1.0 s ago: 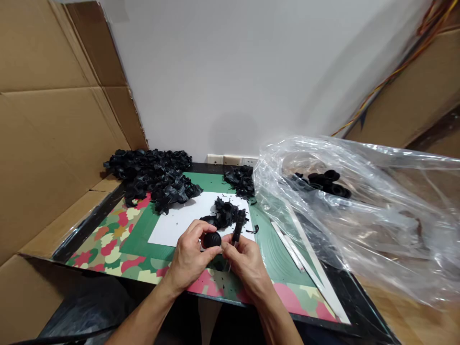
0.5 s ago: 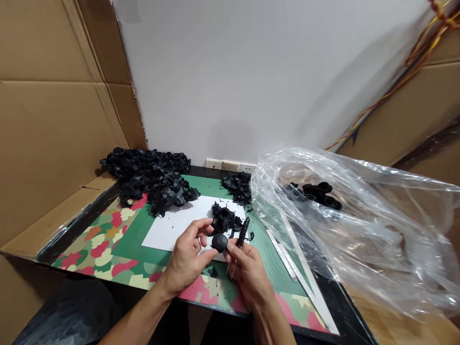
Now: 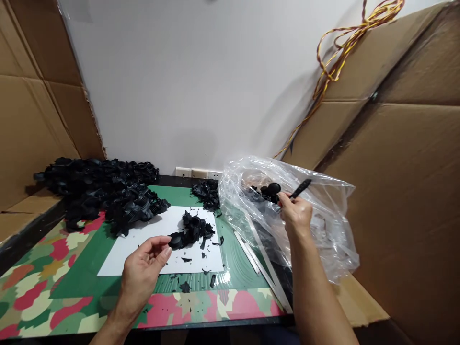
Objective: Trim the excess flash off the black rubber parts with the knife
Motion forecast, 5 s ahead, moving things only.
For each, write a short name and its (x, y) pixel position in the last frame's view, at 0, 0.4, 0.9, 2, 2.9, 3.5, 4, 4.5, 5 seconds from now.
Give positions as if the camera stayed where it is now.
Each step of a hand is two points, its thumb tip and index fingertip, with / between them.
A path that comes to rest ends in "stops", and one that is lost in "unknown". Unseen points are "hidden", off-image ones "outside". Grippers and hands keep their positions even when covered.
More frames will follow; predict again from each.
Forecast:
black-handled trimming tool: (298, 190) (243, 232) (232, 229) (189, 239) (209, 209) (194, 240) (189, 243) (207, 208) (189, 244)
ribbed round black rubber part: (178, 240) (178, 240) (173, 247) (171, 247) (174, 255) (176, 242) (174, 257) (170, 264) (170, 256)
ragged black rubber flash: (195, 228) (195, 228) (194, 234) (185, 238) (197, 282) (194, 285) (189, 285) (199, 232) (203, 242)
left hand: (171, 249)/(168, 241) (202, 251)/(203, 264) (170, 255)/(155, 281) (184, 248)/(178, 251) (180, 255)/(175, 265) (172, 240)/(171, 243) (179, 245)/(176, 253) (180, 266)/(175, 261) (174, 256)/(169, 248)
right hand: (278, 186)/(280, 198) (234, 231)/(222, 234) (218, 233)/(214, 235) (187, 243)/(185, 252) (207, 213)/(204, 214) (184, 246)/(181, 250) (183, 247)/(186, 255) (201, 212)/(198, 217) (182, 244)/(175, 244)

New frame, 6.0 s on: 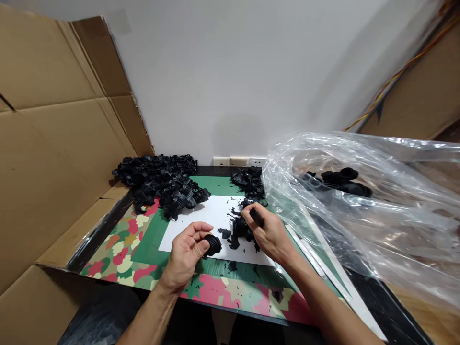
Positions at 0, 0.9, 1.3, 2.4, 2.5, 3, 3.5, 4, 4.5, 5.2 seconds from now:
black-handled trimming tool: (256, 217) (240, 236) (229, 239) (248, 205) (252, 206) (231, 239) (236, 239) (235, 237) (236, 241) (268, 232)
ribbed round black rubber part: (212, 244) (216, 237) (218, 242) (205, 237) (203, 236) (210, 237) (209, 240) stops
left hand: (210, 241)/(209, 230) (215, 234)/(210, 235) (221, 233)/(213, 236) (205, 230)/(204, 229) (203, 228)/(202, 227) (207, 232)/(208, 226) (215, 249)/(209, 232) (212, 244)/(206, 232) (212, 242)/(207, 230) (209, 244)/(208, 236)
right hand: (247, 215)/(247, 221) (225, 236)/(223, 239) (230, 239)/(225, 242) (240, 205)/(240, 207) (246, 205)/(243, 208) (215, 240)/(221, 250) (216, 244)/(220, 248) (214, 241)/(219, 247) (214, 244)/(218, 250) (253, 226)/(239, 230)

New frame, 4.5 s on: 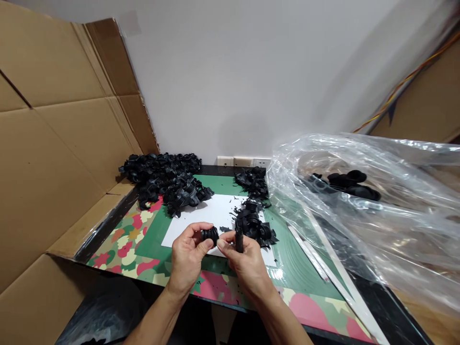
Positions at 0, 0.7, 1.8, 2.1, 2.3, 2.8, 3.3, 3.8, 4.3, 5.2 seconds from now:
black-handled trimming tool: (239, 238) (270, 230) (248, 244) (243, 241) (268, 241) (270, 244) (263, 242) (248, 240) (263, 237) (285, 237)
ribbed round black rubber part: (210, 236) (209, 238) (217, 240) (210, 242) (209, 240) (214, 243) (215, 245) (215, 244) (213, 244) (215, 248)
left hand: (215, 238)/(210, 227) (211, 240)/(211, 233) (223, 247)/(218, 237) (216, 241)/(213, 239) (213, 243)/(212, 239) (220, 246)/(219, 244) (219, 247)/(220, 246) (218, 247)/(221, 245) (220, 248)/(217, 243) (220, 252)/(218, 246)
right hand: (217, 240)/(220, 246) (255, 223)/(242, 228) (227, 239)/(226, 251) (222, 235)/(221, 248) (246, 236)/(247, 245) (242, 243)/(241, 239) (237, 243)/(237, 240) (244, 238)/(238, 247) (241, 237)/(239, 237) (260, 230)/(259, 231)

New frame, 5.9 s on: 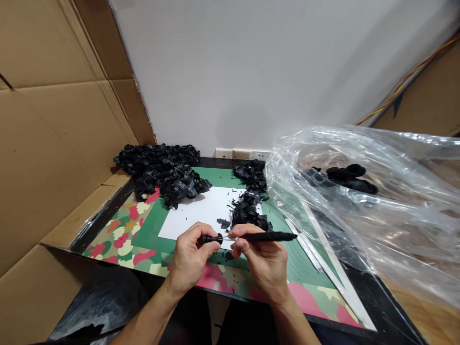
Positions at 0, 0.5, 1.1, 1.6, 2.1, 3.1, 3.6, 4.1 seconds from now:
black-handled trimming tool: (262, 237) (270, 246) (267, 235) (241, 234) (238, 233) (262, 241) (249, 268) (278, 230)
right hand: (238, 237)/(235, 236) (246, 232)/(243, 232) (248, 234)/(243, 235) (226, 239)/(227, 245) (224, 237)/(225, 243) (238, 241)/(234, 242) (228, 249)/(220, 250) (262, 225)/(256, 224)

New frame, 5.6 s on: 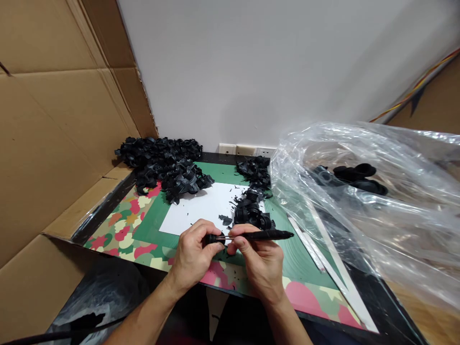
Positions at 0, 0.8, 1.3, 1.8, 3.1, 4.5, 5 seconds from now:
black-handled trimming tool: (259, 235) (258, 231) (232, 234) (235, 231) (249, 225) hidden (222, 227)
ribbed round black rubber part: (214, 239) (211, 236) (214, 235) (217, 234) (209, 228) stops
left hand: (219, 243)/(221, 237) (216, 238)/(217, 233) (217, 239)/(221, 230) (222, 241)/(215, 230) (213, 235)/(206, 221) (205, 222)/(206, 222) (212, 226)/(208, 221)
right hand: (236, 236)/(233, 235) (248, 231)/(241, 234) (220, 237)/(219, 241) (222, 233)/(229, 247) (234, 230)/(233, 230) unknown

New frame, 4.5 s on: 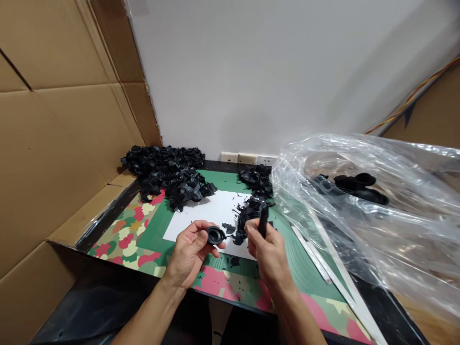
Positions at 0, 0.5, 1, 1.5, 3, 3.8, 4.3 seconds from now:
black-handled trimming tool: hidden (227, 235) (224, 240) (263, 218) (239, 228) (254, 228) (261, 229)
ribbed round black rubber part: (215, 235) (217, 236) (223, 239) (204, 225) (218, 233) (226, 231) (232, 232)
left hand: (211, 230)/(211, 229) (218, 233)/(213, 228) (233, 237)/(227, 254) (195, 212)/(214, 216) (215, 215)/(227, 233) (228, 237)/(224, 221) (232, 232)/(231, 230)

